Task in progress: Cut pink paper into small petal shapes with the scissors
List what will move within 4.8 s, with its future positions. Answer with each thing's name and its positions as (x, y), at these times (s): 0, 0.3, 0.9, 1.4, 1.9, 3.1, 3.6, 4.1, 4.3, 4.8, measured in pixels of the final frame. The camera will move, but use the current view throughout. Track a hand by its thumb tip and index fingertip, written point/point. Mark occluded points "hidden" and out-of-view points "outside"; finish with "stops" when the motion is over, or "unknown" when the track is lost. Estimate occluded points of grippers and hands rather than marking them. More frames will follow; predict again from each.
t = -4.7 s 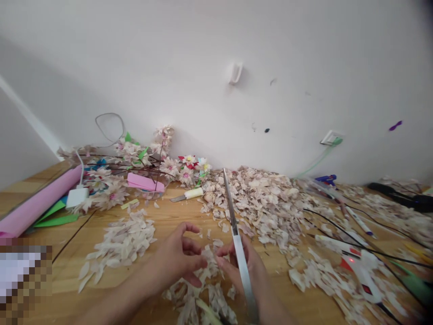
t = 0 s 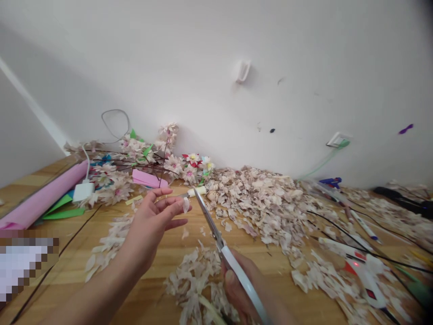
large silver scissors: (222, 247) (233, 237) (249, 217) (262, 206) (252, 208) (274, 170) (270, 179) (246, 194) (233, 203) (230, 202)
small pale petal piece: (186, 205) (182, 213) hidden hidden hidden hidden hidden hidden hidden hidden
pale pink papery petal piece: hidden hidden hidden hidden hidden hidden (253, 195) (207, 233) (206, 228) (199, 224)
left hand: (188, 199)/(173, 192) (183, 209)/(175, 197) (173, 233)/(179, 225) (195, 263)/(201, 252) (196, 251)/(201, 242) (197, 245)/(201, 238) (202, 246)/(205, 239) (209, 224)/(203, 218) (208, 225)/(195, 211) (205, 223)/(194, 213)
right hand: (221, 264)/(222, 276) (229, 247)/(226, 266) (242, 223)/(247, 227) (253, 222)/(262, 223) (256, 225)/(259, 223) (270, 177)/(274, 175) (257, 185)/(263, 190) unknown

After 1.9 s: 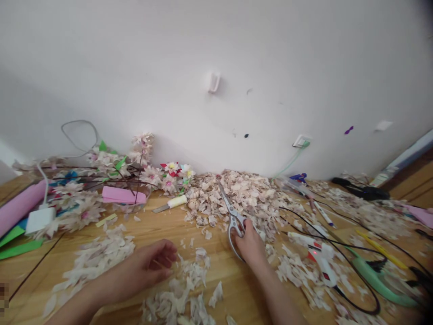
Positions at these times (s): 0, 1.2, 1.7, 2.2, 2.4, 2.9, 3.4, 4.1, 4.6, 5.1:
large silver scissors: (231, 213) (249, 174) (243, 186) (221, 205) (207, 217) (205, 216) (198, 231) (190, 251) stops
pale pink papery petal piece: hidden hidden (230, 202) (182, 252) (181, 247) (174, 243) (148, 216) (146, 216) (145, 220) (145, 220)
left hand: (173, 271)/(179, 260) (173, 266)/(178, 256) (177, 267)/(181, 257) (182, 244)/(180, 235) (182, 246)/(171, 228) (179, 243)/(171, 230) (150, 226)/(148, 222) (152, 226)/(150, 219) stops
right hand: (235, 230)/(237, 227) (246, 181)/(250, 179) (233, 192)/(238, 196) unknown

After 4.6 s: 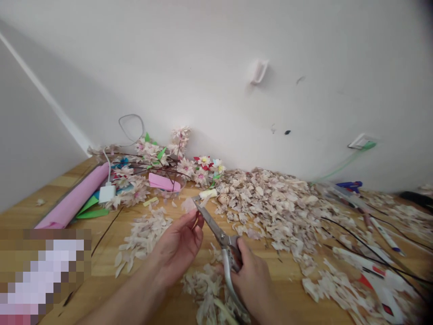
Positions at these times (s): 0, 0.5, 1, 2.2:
large silver scissors: (225, 244) (225, 244) (237, 237) (262, 234)
pale pink papery petal piece: (189, 207) (188, 207) (200, 212) (225, 244)
left hand: (195, 213)/(194, 208) (195, 213)/(195, 209) (201, 219)/(200, 215) (229, 246)/(217, 230)
right hand: (223, 263)/(230, 253) (222, 258)/(231, 253) (226, 249)/(235, 247) (238, 247)/(240, 244)

